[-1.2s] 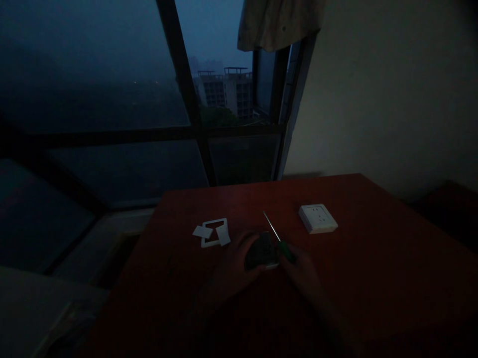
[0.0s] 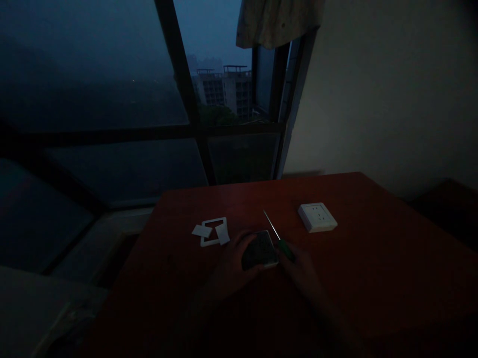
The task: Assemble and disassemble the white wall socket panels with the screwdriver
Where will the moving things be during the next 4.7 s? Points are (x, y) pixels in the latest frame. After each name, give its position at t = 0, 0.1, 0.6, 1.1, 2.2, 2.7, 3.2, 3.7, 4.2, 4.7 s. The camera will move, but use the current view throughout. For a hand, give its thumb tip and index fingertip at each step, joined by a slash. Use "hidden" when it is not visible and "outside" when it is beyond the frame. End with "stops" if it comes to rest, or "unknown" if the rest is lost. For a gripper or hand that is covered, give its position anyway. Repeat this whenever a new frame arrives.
left hand: (260, 267)/(259, 236) (259, 267)/(257, 235) (218, 268)/(218, 248) (251, 270)/(244, 237) (251, 270)/(245, 238) (250, 270)/(245, 239) (228, 264)/(227, 245) (168, 272)/(175, 265) (216, 267)/(222, 266) (260, 244)/(263, 243)

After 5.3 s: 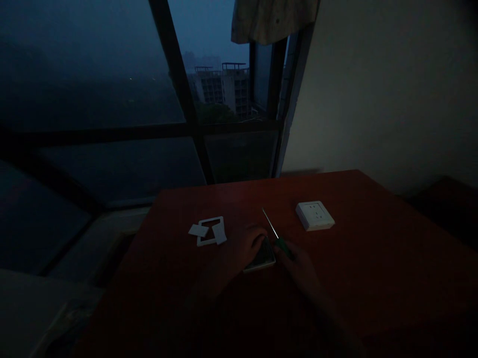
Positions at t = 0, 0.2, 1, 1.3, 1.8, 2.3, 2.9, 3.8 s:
green-handled screwdriver: (280, 243) (280, 243) (280, 242) (280, 242) (280, 243) (286, 239) (304, 215) (287, 221)
left hand: (263, 238)/(270, 237) (262, 239)/(269, 238) (268, 242)/(273, 247) (268, 244)/(274, 246) (268, 246)/(271, 250) (258, 259)/(260, 233) (257, 269)/(253, 235) (259, 270)/(253, 235)
right hand: (276, 247)/(272, 251) (276, 248)/(272, 252) (276, 248)/(271, 250) (276, 248)/(272, 251) (276, 248)/(272, 250) (284, 245)/(281, 241) (307, 211)/(307, 201) (284, 220)/(285, 213)

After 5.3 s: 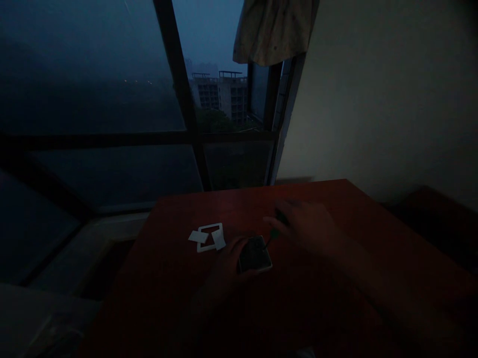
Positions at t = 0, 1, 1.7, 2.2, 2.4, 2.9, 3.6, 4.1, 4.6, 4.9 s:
right hand: (274, 218)/(278, 216) (270, 221)/(271, 216) (272, 220)/(269, 212) (267, 218)/(267, 210) (267, 217)/(270, 209) (271, 226)/(265, 218) (270, 220)/(272, 214) stops

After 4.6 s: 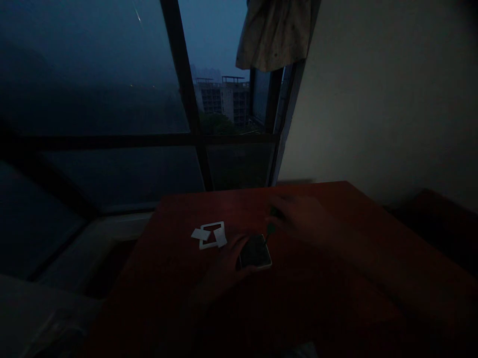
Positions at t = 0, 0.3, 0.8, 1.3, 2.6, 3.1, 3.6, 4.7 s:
green-handled screwdriver: (273, 221) (274, 222) (270, 223) (270, 224) (268, 223) (286, 210) (277, 235) (278, 241)
right hand: (270, 218)/(270, 211) (274, 218)/(269, 210) (265, 217)/(269, 214) (262, 218)/(269, 215) (260, 217)/(265, 212) (288, 203)/(291, 206) (284, 242)/(280, 238) (281, 248)/(279, 241)

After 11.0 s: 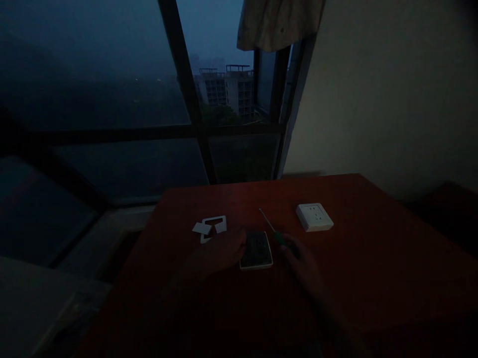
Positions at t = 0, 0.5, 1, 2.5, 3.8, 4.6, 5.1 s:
green-handled screwdriver: (279, 238) (274, 238) (269, 238) (271, 240) (274, 229) stops
left hand: (243, 247)/(244, 247) (245, 248)/(246, 248) (245, 250)/(245, 248) (245, 252)/(248, 255) (254, 278)/(247, 238) stops
right hand: (283, 245)/(281, 236) (276, 246)/(273, 235) (270, 251)/(267, 236) (271, 250)/(269, 238) (268, 227)/(270, 226) stops

